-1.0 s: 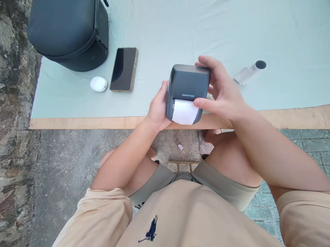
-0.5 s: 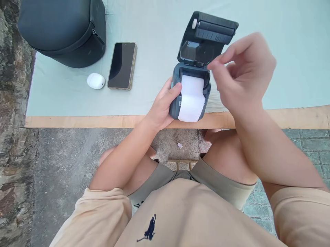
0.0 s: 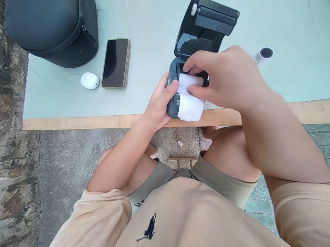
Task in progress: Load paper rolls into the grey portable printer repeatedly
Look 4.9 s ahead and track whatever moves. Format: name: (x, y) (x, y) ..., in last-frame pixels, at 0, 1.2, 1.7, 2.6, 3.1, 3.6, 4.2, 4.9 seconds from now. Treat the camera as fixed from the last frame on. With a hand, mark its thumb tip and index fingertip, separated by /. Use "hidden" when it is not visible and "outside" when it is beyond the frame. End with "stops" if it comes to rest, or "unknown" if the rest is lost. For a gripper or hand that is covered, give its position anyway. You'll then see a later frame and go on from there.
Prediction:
thick white paper roll with small core: (191, 89) (219, 74) stops
thin white paper roll with wide black core: (263, 56) (263, 56) (272, 45) (181, 78) (184, 69) (181, 76) (182, 89) (172, 116)
left hand: (176, 74)/(182, 73) (170, 64)/(189, 69) (170, 66)/(184, 71) (176, 72)/(178, 71) (178, 73)/(179, 69) (177, 71)/(177, 71) (186, 94)/(175, 71) (177, 81)/(181, 78)
right hand: (194, 87)/(185, 76) (251, 67)/(268, 33) (250, 58)/(304, 4) (200, 79)/(186, 77) (206, 75)/(197, 71) (199, 80)/(194, 86) (198, 61)/(200, 4) (188, 100)/(183, 64)

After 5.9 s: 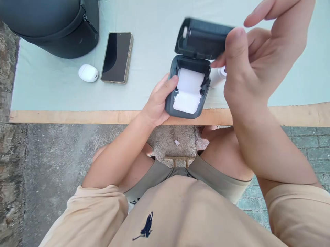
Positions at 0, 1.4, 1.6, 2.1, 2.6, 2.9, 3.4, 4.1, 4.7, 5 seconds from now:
thick white paper roll with small core: (218, 75) (218, 75) (218, 75) (218, 75) (222, 76) (224, 77) (216, 66) (198, 72) (186, 84) (187, 87)
thin white paper roll with wide black core: (189, 84) (254, 66) stops
left hand: (178, 73)/(189, 75) (170, 66)/(185, 67) (168, 65)/(183, 69) (171, 72)/(187, 71) (171, 72)/(187, 71) (170, 69)/(187, 70) (177, 68)/(186, 71) (186, 72)/(184, 68) (187, 81)/(178, 70) (187, 79)/(178, 69)
right hand: (225, 40)/(235, 45) (234, 79)/(258, 56) (240, 78)/(273, 42) (211, 79)/(210, 53) unknown

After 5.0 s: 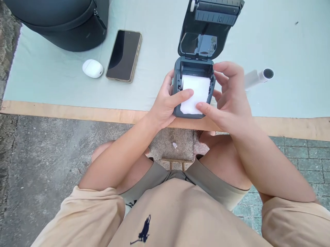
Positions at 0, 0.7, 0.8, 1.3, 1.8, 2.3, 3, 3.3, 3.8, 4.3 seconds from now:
grey portable printer: (192, 87) (198, 91) (198, 88) (195, 90) (194, 88) (193, 89) (193, 91) (195, 90) (192, 87) (193, 87)
thick white paper roll with small core: (195, 91) (199, 95) (198, 99) (192, 110) (192, 107) (188, 108) (197, 91) (200, 91) (252, 67) (225, 81)
left hand: (198, 83)/(186, 73) (202, 98)/(192, 68) (205, 98)/(192, 68) (192, 77)/(191, 77) (176, 72)/(197, 77) (172, 76)/(192, 75) (186, 73)/(195, 77) (187, 74)/(194, 79) (176, 65)/(199, 76) (177, 66)/(201, 73)
right hand: (195, 106)/(210, 70) (225, 56)/(221, 50) (207, 83)/(209, 74) (203, 94)/(207, 59) unknown

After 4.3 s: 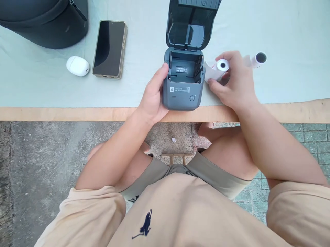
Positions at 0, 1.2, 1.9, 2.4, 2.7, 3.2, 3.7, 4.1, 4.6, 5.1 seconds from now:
grey portable printer: (184, 78) (184, 79) (185, 85) (186, 86) (185, 84) (184, 82) (186, 78) stops
thin white paper roll with wide black core: (256, 60) (261, 44) (204, 66) (195, 69) (186, 76) (185, 82) (189, 89) (182, 107) (185, 99) (184, 96)
left hand: (165, 56)/(190, 63) (172, 57)/(189, 67) (177, 61)/(183, 68) (180, 66)/(182, 67) (177, 59)/(182, 71) (186, 78)/(179, 68) (195, 84)/(180, 64) (181, 75)/(184, 72) (158, 63)/(184, 69) (165, 60)/(186, 69)
right hand: (205, 83)/(214, 63) (228, 70)/outside (196, 76)/(210, 73) (191, 77)/(197, 67) (192, 74)/(189, 79) (188, 93)/(195, 65) (197, 78)/(195, 73) (191, 95)/(190, 62) (208, 80)/(195, 55) (205, 81)/(213, 51)

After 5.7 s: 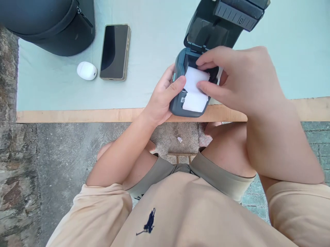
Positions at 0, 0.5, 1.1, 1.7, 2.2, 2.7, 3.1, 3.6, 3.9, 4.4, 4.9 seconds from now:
grey portable printer: (192, 83) (188, 80) (187, 78) (187, 80) (187, 80) (192, 81) (190, 84) (187, 80) (188, 78) (187, 77) (193, 75)
thick white paper roll with small core: (225, 65) (225, 65) (225, 65) (232, 57) (239, 48) (227, 54) (202, 70) (188, 80) (190, 80) (189, 81) (194, 86)
thin white paper roll with wide black core: (196, 82) (316, 25) (267, 51) stops
left hand: (184, 72)/(188, 66) (171, 61)/(191, 66) (170, 55)/(193, 60) (171, 64)/(188, 65) (174, 64)/(184, 65) (181, 64)/(186, 63) (180, 68)/(185, 58) (180, 64)/(183, 65) (191, 81)/(180, 62) (190, 86)/(175, 51) (198, 91)/(184, 57)
right hand: (200, 85)/(196, 70) (313, 19)/(292, 12) (250, 67)/(277, 33) unknown

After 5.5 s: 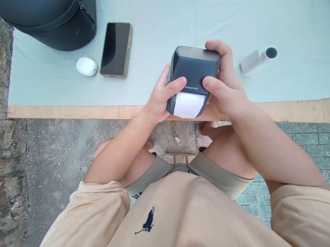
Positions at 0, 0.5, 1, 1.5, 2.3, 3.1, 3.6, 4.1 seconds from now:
thick white paper roll with small core: (188, 105) (189, 100) (191, 102) (196, 81) (233, 61) (230, 66) stops
thin white paper roll with wide black core: (259, 60) (259, 60) (259, 60) (259, 60) (259, 60) (259, 60) (267, 54) (296, 10)
left hand: (187, 77)/(192, 64) (172, 60)/(190, 64) (175, 57)/(189, 62) (185, 63)/(193, 64) (179, 61)/(186, 64) (177, 60)/(186, 62) (178, 59)/(191, 63) (180, 62)/(186, 61)
right hand: (203, 83)/(200, 45) (209, 74)/(203, 44) (199, 96)/(207, 49) (201, 63)/(210, 61) (238, 48)/(229, 60) (238, 73)/(251, 39) (246, 71)/(269, 29) (260, 33)/outside

